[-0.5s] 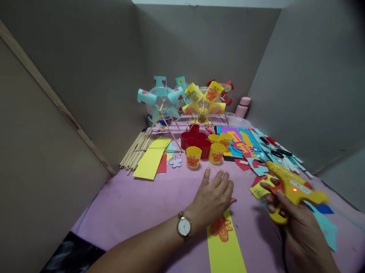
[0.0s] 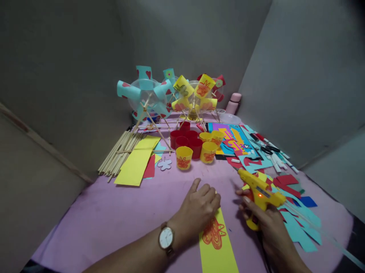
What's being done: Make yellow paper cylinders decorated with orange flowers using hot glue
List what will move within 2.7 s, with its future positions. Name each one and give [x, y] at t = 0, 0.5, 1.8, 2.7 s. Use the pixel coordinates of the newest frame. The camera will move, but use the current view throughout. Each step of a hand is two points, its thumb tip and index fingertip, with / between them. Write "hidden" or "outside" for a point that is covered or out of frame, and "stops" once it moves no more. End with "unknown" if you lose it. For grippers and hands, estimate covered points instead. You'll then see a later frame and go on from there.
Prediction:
yellow hot glue gun: [259, 191] [239, 196] [243, 201] [252, 199]
left hand: [219, 203]/[219, 201] [208, 204]/[213, 202] [227, 199]/[227, 208] [155, 167]/[162, 155]
right hand: [243, 197]/[243, 192] [228, 205]/[226, 201] [233, 214]/[225, 208] [241, 210]/[238, 205]

